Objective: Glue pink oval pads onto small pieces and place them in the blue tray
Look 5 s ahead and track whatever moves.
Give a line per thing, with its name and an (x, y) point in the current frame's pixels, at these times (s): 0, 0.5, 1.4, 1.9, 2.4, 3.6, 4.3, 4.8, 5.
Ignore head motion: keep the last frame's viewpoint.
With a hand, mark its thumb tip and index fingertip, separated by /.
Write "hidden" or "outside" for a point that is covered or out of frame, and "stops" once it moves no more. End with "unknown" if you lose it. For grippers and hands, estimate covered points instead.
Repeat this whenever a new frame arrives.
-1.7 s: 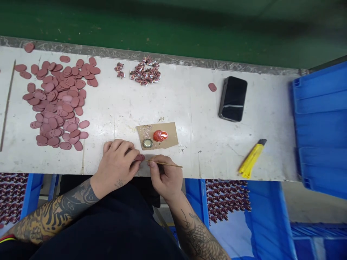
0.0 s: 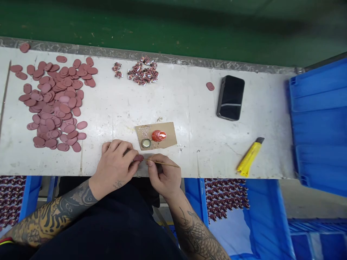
thin wooden glue stick: (161, 163) (187, 166) hidden hidden (196, 134) stops
pink oval pad: (139, 157) (138, 159) (135, 159) (134, 158) (139, 160) (134, 172) stops
small red and silver figure: (118, 74) (118, 74) (118, 74) (127, 86) (158, 166) (142, 174) (138, 169) stops
left hand: (136, 159)/(137, 157) (137, 159)/(136, 158) (133, 159)/(133, 160) (133, 159)/(133, 160) (138, 161)/(138, 160) (135, 178)/(138, 164) (131, 178)/(132, 162) (130, 179)/(132, 164) (131, 180)/(132, 165)
right hand: (150, 161)/(149, 162) (168, 159)/(166, 156) (127, 76)/(127, 76) (128, 85)/(124, 74) (161, 164)/(161, 159) (145, 182)/(144, 170) (137, 179)/(137, 162) stops

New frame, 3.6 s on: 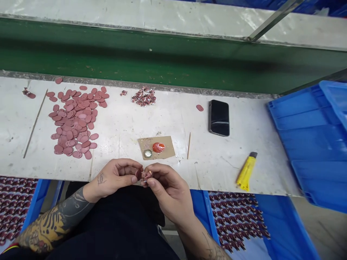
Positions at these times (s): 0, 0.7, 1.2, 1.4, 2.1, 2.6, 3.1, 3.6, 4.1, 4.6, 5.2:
small red and silver figure: (146, 176) (142, 172) (142, 173) (142, 173) (142, 173) (142, 173) (141, 173) (141, 174) (141, 173) (142, 172) (139, 168)
left hand: (139, 179)/(142, 168) (136, 179)/(137, 165) (136, 179)/(137, 166) (137, 180)/(138, 167) (137, 180)/(138, 169) (136, 180)/(138, 168) (135, 179)/(137, 169) (135, 179)/(138, 169) (135, 178)/(138, 170) (135, 177)/(138, 170) (135, 173)/(136, 162)
right hand: (148, 180)/(147, 169) (142, 179)/(142, 164) (140, 178)/(141, 164) (140, 179)/(141, 165) (140, 178)/(140, 166) (140, 178)/(139, 165) (138, 178)/(138, 167) (139, 177)/(138, 167) (139, 177)/(138, 167) (140, 177)/(139, 167) (142, 178)/(144, 157)

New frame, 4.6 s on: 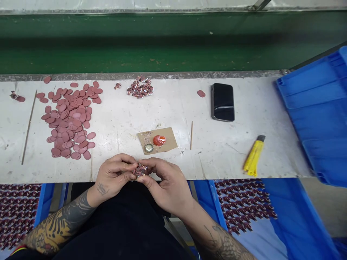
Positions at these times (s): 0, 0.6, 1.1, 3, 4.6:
pink oval pad: (138, 171) (135, 166) (130, 164) (296, 234) hidden
small red and silver figure: (142, 170) (139, 166) (132, 156) (293, 231) hidden
left hand: (135, 176)/(138, 168) (135, 171)/(135, 160) (127, 160)/(130, 156) (132, 162)/(134, 156) (130, 167)/(135, 165)
right hand: (140, 175)/(138, 165) (143, 176)/(143, 154) (149, 172)/(146, 158) (292, 229)/(293, 229) (207, 133)/(203, 130)

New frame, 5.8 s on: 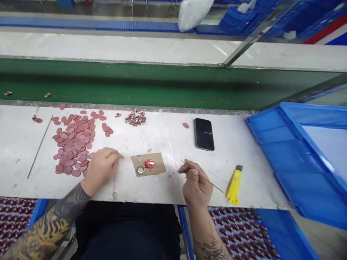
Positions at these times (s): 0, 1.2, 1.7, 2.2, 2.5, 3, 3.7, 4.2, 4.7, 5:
thin wooden glue stick: (205, 178) (157, 182) (156, 179) (157, 188) (149, 185) (148, 185) (160, 180) (157, 178) (151, 186) (149, 186)
left hand: (115, 157)/(120, 156) (129, 179)/(129, 177) (128, 179)/(130, 177) (131, 184)/(132, 180) stops
right hand: (190, 169)/(182, 162) (146, 177)/(145, 176) (146, 175)/(145, 175) (144, 183)/(143, 183) (139, 183)/(137, 183) (138, 182)/(136, 182) (147, 176)/(147, 174) (146, 176)/(146, 175) (140, 184)/(139, 185) (138, 184)/(137, 185)

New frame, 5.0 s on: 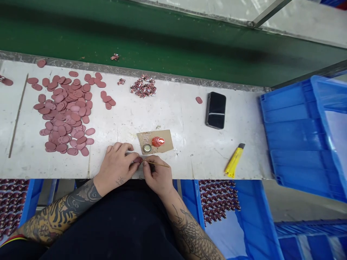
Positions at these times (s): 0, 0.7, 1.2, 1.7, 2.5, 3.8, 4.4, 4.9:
thin wooden glue stick: (155, 163) (166, 154) (160, 165) (157, 165) (188, 152) (177, 142) stops
pink oval pad: (138, 160) (139, 161) (139, 161) (139, 161) (138, 161) (117, 145) (123, 175) (124, 172)
small red and silver figure: hidden hidden hidden hidden hidden (170, 96) (129, 177) (141, 164)
left hand: (137, 161)/(137, 159) (138, 162)/(138, 160) (138, 162)/(138, 160) (137, 162)/(137, 160) (138, 160)/(138, 159) (119, 146)/(119, 144) (130, 176)/(134, 174) (125, 180)/(127, 165)
right hand: (145, 162)/(144, 163) (154, 152)/(153, 151) (149, 163)/(148, 164) (146, 164)/(145, 166) (183, 147)/(177, 137) (166, 100)/(166, 97) (122, 188)/(124, 183) (143, 167)/(136, 163)

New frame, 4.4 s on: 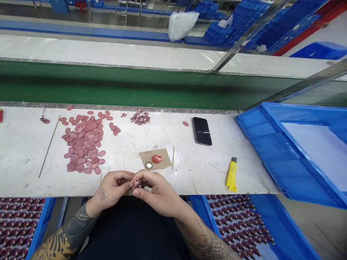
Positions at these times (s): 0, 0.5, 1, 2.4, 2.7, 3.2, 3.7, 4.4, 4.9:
small red and silver figure: (137, 183) (144, 172) (145, 178) (139, 177) stops
left hand: (138, 182)/(140, 183) (134, 188)/(135, 176) (133, 184)/(132, 175) (135, 186)/(133, 175) (135, 186)/(132, 175) (135, 187)/(133, 177) (136, 189)/(133, 179) stops
right hand: (132, 191)/(133, 188) (146, 173)/(141, 172) (145, 179)/(140, 178) (138, 182)/(136, 173) (138, 182)/(136, 173) (137, 182)/(136, 175) (138, 183)/(137, 177) stops

